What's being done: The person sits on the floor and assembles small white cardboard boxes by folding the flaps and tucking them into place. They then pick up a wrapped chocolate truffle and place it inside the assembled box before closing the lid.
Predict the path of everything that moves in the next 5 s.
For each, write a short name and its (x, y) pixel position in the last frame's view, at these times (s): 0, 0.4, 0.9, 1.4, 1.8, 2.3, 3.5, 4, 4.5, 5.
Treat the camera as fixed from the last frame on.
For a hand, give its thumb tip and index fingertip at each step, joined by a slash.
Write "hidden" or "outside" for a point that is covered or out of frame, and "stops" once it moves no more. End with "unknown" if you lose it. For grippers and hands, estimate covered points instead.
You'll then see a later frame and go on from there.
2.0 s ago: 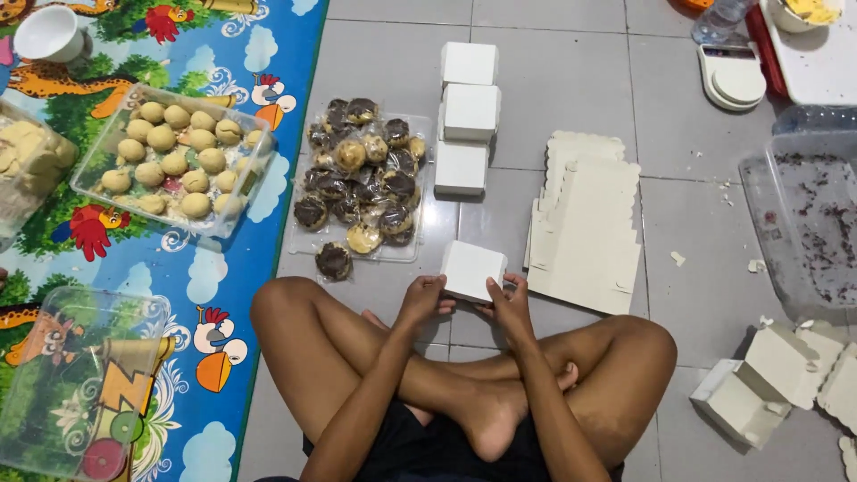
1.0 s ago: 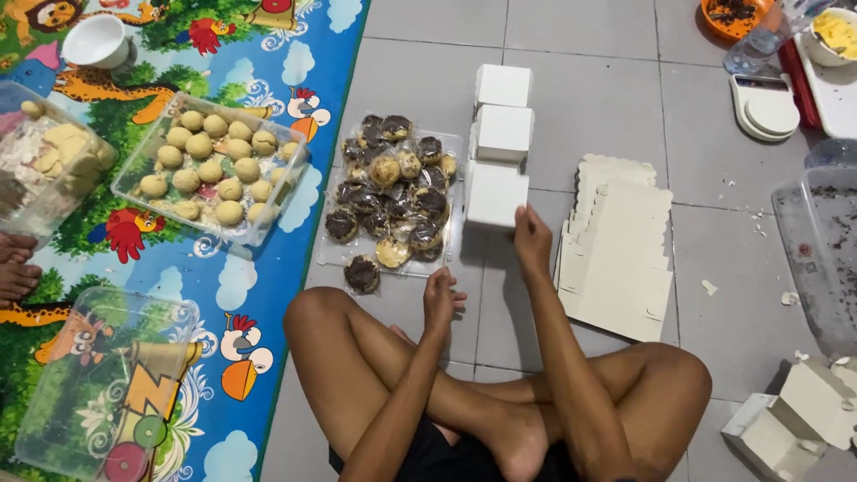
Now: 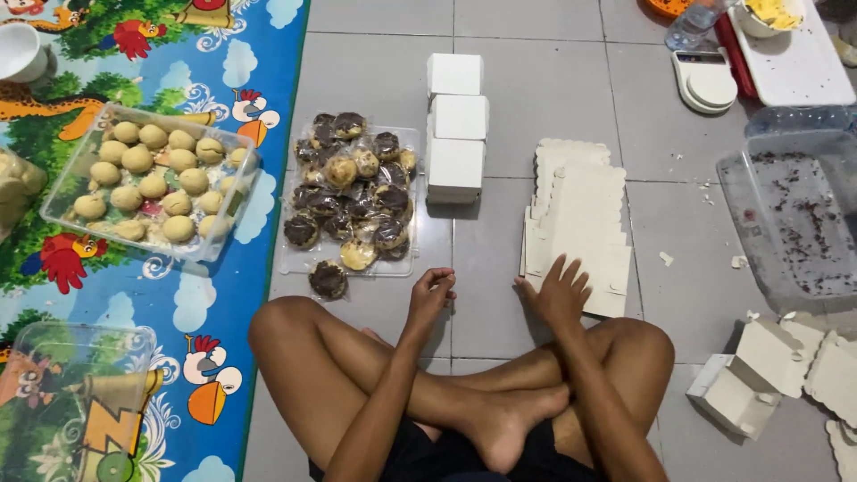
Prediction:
scalloped foldable cardboard box blank: (589, 238) (586, 239) (582, 237) (580, 242) (575, 233) (602, 269) (511, 332) (506, 314) (498, 316) (496, 317)
left hand: (452, 277)/(453, 273) (448, 279)/(448, 275) (449, 281)/(447, 276) (451, 283)/(449, 277) (451, 284)/(449, 277) (465, 284)/(461, 275) (470, 307)/(485, 295) (448, 292)/(460, 282) (452, 284)/(446, 279) (454, 285)/(446, 280)
right hand: (518, 280)/(564, 257) (540, 278)/(546, 278) (557, 275)/(572, 288) (566, 268)/(566, 277) (570, 272)/(566, 272) (571, 289)/(574, 275) (528, 282)/(535, 256) (548, 265)/(540, 259) (526, 271)/(537, 265) (539, 273)/(538, 259)

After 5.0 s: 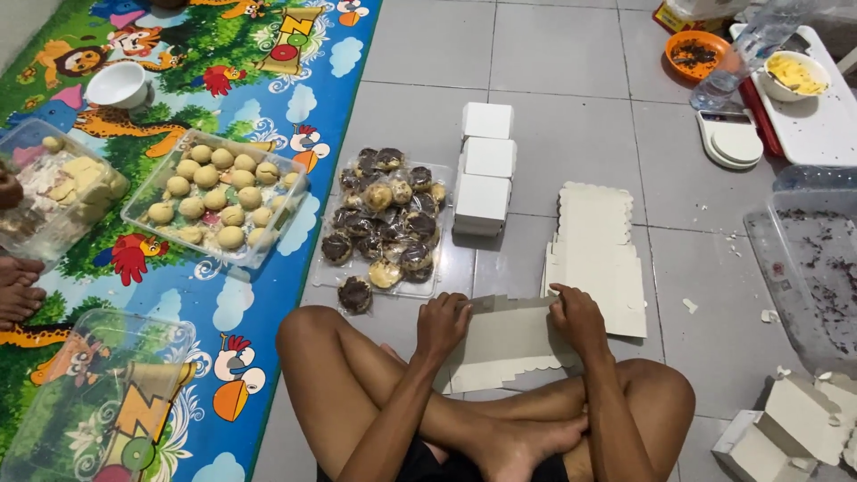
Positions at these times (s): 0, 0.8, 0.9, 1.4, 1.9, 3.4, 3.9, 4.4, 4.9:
scalloped foldable cardboard box blank: (509, 341) (504, 341) (504, 340) (505, 340) (509, 337) (499, 278) (506, 295) (499, 302) (488, 299)
left hand: (470, 306)/(464, 301) (461, 303)/(456, 300) (461, 302)/(456, 300) (459, 302)/(455, 299) (460, 302)/(464, 302) (478, 240)/(483, 229) (480, 249)/(477, 220) (482, 261)/(485, 232) (483, 266)/(483, 240)
right hand: (555, 303)/(554, 290) (548, 304)/(547, 295) (552, 304)/(548, 294) (559, 303)/(558, 284) (567, 281)/(573, 267) (512, 244)/(516, 234) (510, 245)/(509, 236) (514, 251)/(512, 240) (500, 274)/(496, 244)

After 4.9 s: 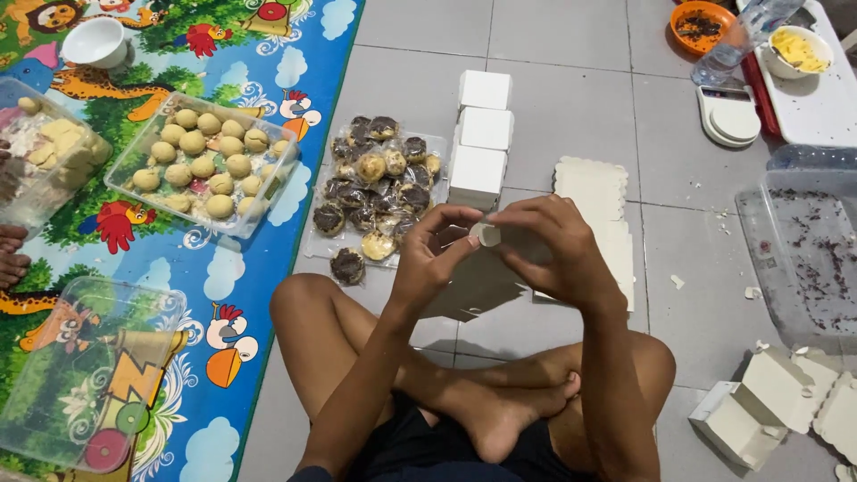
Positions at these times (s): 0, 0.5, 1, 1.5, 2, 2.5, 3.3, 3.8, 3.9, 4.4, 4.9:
scalloped foldable cardboard box blank: (482, 272) (485, 277) (486, 273) (483, 283) (483, 288) (480, 296) (459, 304) (455, 306) (450, 309) (460, 312) (467, 314)
left hand: (478, 239)/(478, 213) (480, 226)/(480, 210) (485, 232)/(475, 207) (447, 228)/(450, 207) (458, 241)/(464, 228) (495, 272)/(486, 269) (482, 276)/(475, 267) (484, 283)/(478, 267) (485, 288)/(483, 274) (482, 291)/(475, 273) (489, 296)/(493, 280)
right hand: (494, 247)/(491, 216) (488, 243)/(494, 228) (489, 241)/(501, 208) (506, 256)/(496, 246) (517, 259)/(504, 254) (512, 268)/(512, 269) (493, 281)/(492, 277) (492, 283)/(493, 282) (491, 284)/(492, 283) (489, 288)/(491, 287) (501, 302)/(501, 296)

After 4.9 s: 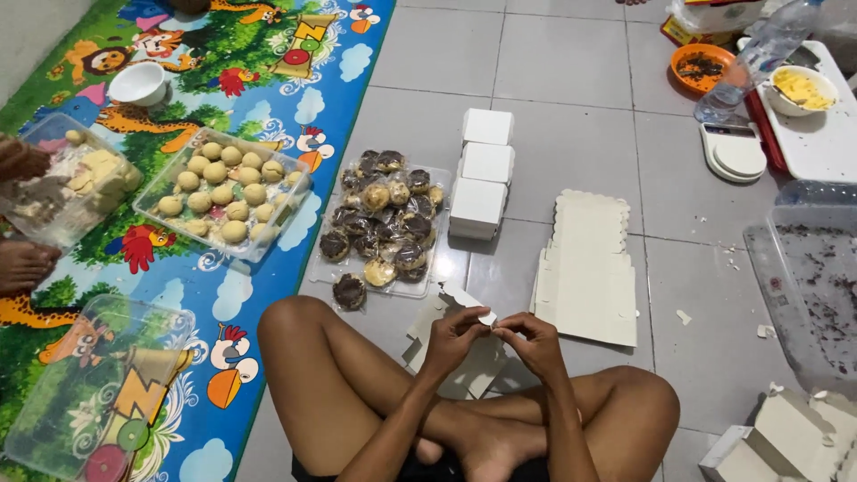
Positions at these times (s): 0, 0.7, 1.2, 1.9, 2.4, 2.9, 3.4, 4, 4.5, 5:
scalloped foldable cardboard box blank: (462, 341) (463, 341) (484, 322) (473, 295) (473, 310) (471, 319) (471, 321) (468, 323) (472, 324) (462, 323)
left hand: (484, 325)/(489, 308) (481, 320)/(464, 290) (459, 314)/(451, 288) (434, 296)/(444, 283) (460, 307)/(457, 292) (442, 290)/(437, 292) (453, 303)/(450, 301) (426, 283)/(436, 287) (453, 297)/(440, 286) (482, 314)/(459, 291)
right hand: (496, 331)/(496, 325) (486, 330)/(496, 324) (539, 294)/(543, 289) (495, 317)/(516, 306) (494, 318)/(509, 307) (495, 321)/(508, 308) (491, 316)/(495, 318) (494, 328)/(491, 320) (498, 320)/(498, 317) (499, 316)/(491, 303)

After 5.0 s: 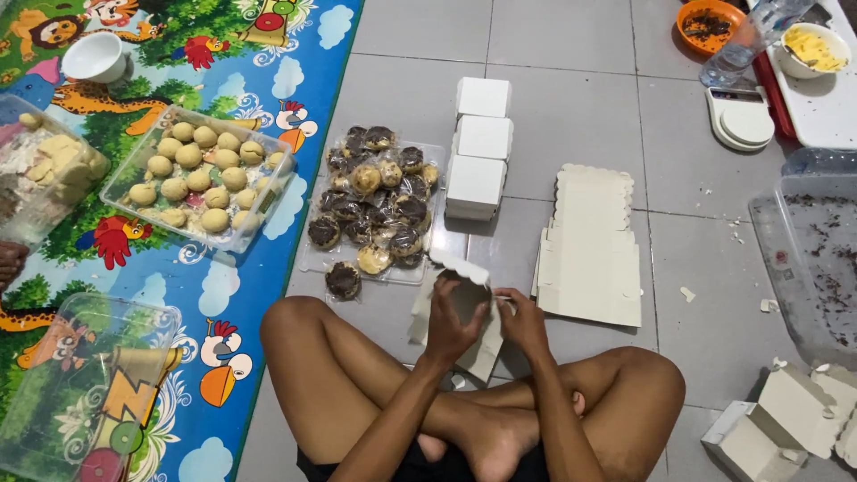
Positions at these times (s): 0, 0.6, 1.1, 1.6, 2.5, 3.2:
scalloped foldable cardboard box blank: (462, 315) (450, 303) (448, 302) (456, 306) stops
left hand: (483, 305)/(459, 282) (467, 297)/(457, 281) (471, 298)/(469, 297) (481, 307)/(479, 303) (484, 309)/(483, 310) (477, 304)/(480, 303)
right hand: (500, 305)/(492, 291) (486, 299)/(490, 291) (475, 303)/(478, 307) (485, 299)/(485, 305) stops

